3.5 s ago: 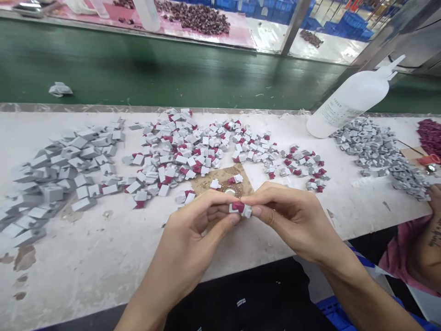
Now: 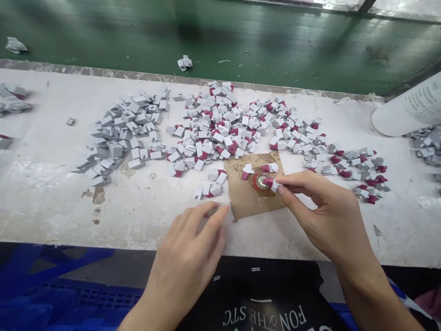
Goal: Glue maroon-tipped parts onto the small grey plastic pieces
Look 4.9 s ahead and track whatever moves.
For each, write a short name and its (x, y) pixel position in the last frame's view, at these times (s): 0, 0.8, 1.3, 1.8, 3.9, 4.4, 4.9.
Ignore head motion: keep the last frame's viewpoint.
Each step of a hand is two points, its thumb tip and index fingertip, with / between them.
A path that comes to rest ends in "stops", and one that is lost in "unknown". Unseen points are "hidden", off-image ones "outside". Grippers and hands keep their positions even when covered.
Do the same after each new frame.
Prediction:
maroon-tipped grey part: (271, 185) (298, 179) (296, 183) (299, 189) hidden hidden hidden
small grey plastic piece: hidden (257, 183) (279, 180) (284, 185) hidden hidden hidden
small grey plastic piece: hidden hidden hidden hidden hidden (157, 182) (186, 210)
left hand: (215, 224)/(228, 209) (266, 189)/(263, 183) (287, 187)/(289, 179) (292, 190)/(302, 189) (131, 164)/(134, 150) (158, 187)/(154, 181) (180, 214)/(186, 210)
right hand: (280, 187)/(273, 183) (299, 179)/(296, 172) (297, 184)/(297, 174) (299, 190)/(293, 182) unknown

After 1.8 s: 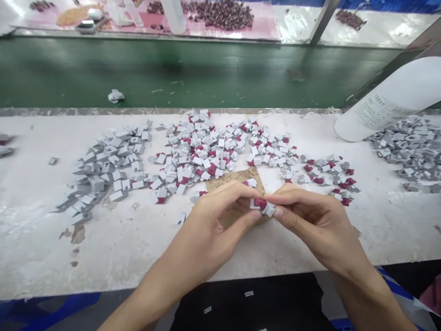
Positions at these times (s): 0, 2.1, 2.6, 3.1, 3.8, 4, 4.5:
maroon-tipped grey part: hidden hidden hidden (248, 202) (246, 202) (246, 201) (261, 194)
small grey plastic piece: hidden hidden (140, 213) (170, 238) (173, 231) (168, 234) (238, 197)
left hand: (262, 208)/(270, 206) (114, 197)/(118, 182) (141, 219)/(137, 212) (164, 243)/(171, 238) (172, 240)/(177, 224) (171, 239)/(174, 229) (246, 201)/(247, 194)

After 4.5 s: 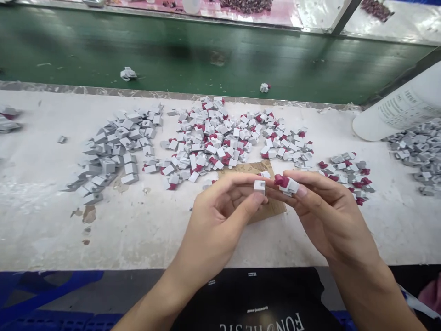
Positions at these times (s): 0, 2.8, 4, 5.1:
maroon-tipped grey part: hidden hidden (265, 191) (272, 186)
small grey plastic piece: hidden hidden (183, 218) (261, 183)
left hand: (268, 190)/(269, 184) (124, 133)/(114, 137) (190, 221)/(189, 214) (268, 185)/(273, 178)

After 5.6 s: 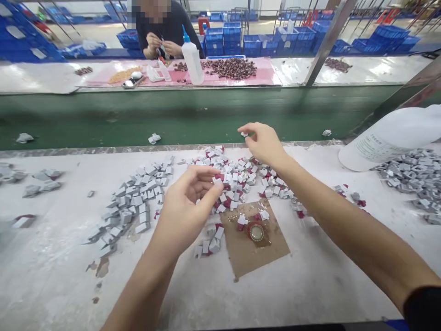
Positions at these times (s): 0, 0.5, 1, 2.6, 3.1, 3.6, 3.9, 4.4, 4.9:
maroon-tipped grey part: (218, 177) (248, 178) (260, 166) hidden hidden hidden hidden hidden hidden
small grey plastic piece: (216, 182) (245, 181) (256, 169) hidden hidden hidden hidden hidden hidden
maroon-tipped grey part: (245, 134) hidden hidden (319, 243) (313, 250) (307, 257) (303, 261) (305, 258) (303, 256)
small grey plastic piece: hidden hidden hidden hidden hidden (139, 246) (190, 266) (186, 279) (215, 274)
left hand: (226, 185)/(224, 178) (250, 183)/(248, 180) (260, 171)/(260, 166) (278, 137)/(275, 132) (155, 232)/(151, 219) (148, 239)/(145, 235) (185, 273)/(186, 265) (193, 280)/(192, 269) unknown
right hand: (247, 142)/(236, 136) (284, 118)/(281, 119) (287, 126)/(292, 122) (319, 244)/(310, 231) unknown

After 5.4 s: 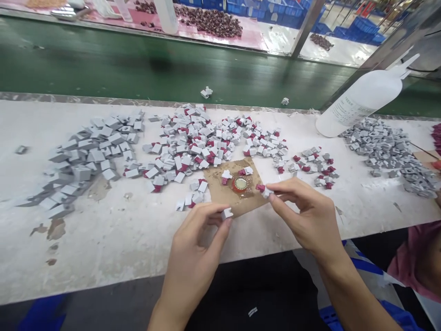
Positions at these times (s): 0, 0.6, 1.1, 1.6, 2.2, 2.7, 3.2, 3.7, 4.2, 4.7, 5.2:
maroon-tipped grey part: (265, 190) (252, 186) (266, 195) (257, 198) hidden hidden hidden hidden hidden hidden hidden
small grey plastic piece: (227, 213) (227, 205) (249, 194) (247, 195) (223, 146) hidden hidden hidden hidden hidden hidden
maroon-tipped grey part: (285, 101) (285, 101) (285, 101) (285, 101) (238, 98) (256, 126) (264, 165) (274, 211) (247, 187) (247, 186) (260, 190)
small grey plastic piece: hidden hidden hidden hidden hidden hidden hidden (101, 181) (134, 226) (151, 227) (238, 189)
left hand: (226, 218)/(229, 211) (234, 209)/(231, 203) (259, 196)/(254, 190) (255, 199)/(255, 194) (222, 147)/(227, 146) (233, 148)/(238, 150) (216, 156)/(217, 154) (113, 182)/(107, 180) (142, 230)/(141, 224) (158, 229)/(157, 226) (245, 192)/(242, 185)
right hand: (271, 196)/(264, 191) (255, 187)/(249, 184) (268, 197)/(265, 189) (257, 202)/(251, 196) (227, 93)/(231, 87) (255, 130)/(252, 126) unknown

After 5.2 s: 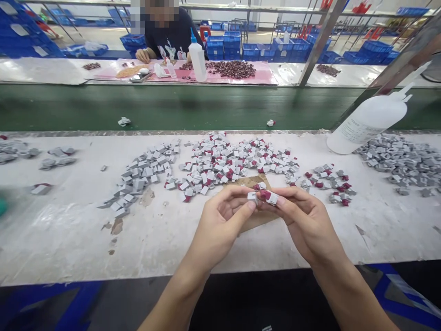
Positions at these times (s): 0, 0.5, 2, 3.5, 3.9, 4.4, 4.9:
maroon-tipped grey part: (270, 122) (270, 122) (287, 129) (286, 221) (260, 196) (259, 197) (273, 200)
small grey plastic piece: hidden hidden hidden (166, 223) (181, 224) (195, 220) (259, 201)
left hand: (258, 199)/(256, 194) (259, 199)/(262, 195) (268, 128)/(273, 126) (168, 224)/(171, 222) (188, 229)/(186, 210) (199, 224)/(197, 217) (267, 205)/(268, 198)
right hand: (273, 195)/(270, 193) (263, 198)/(260, 195) (286, 127)/(285, 136) (294, 229)/(292, 223) (268, 199)/(262, 196) (266, 197)/(259, 197) (277, 200)/(273, 197)

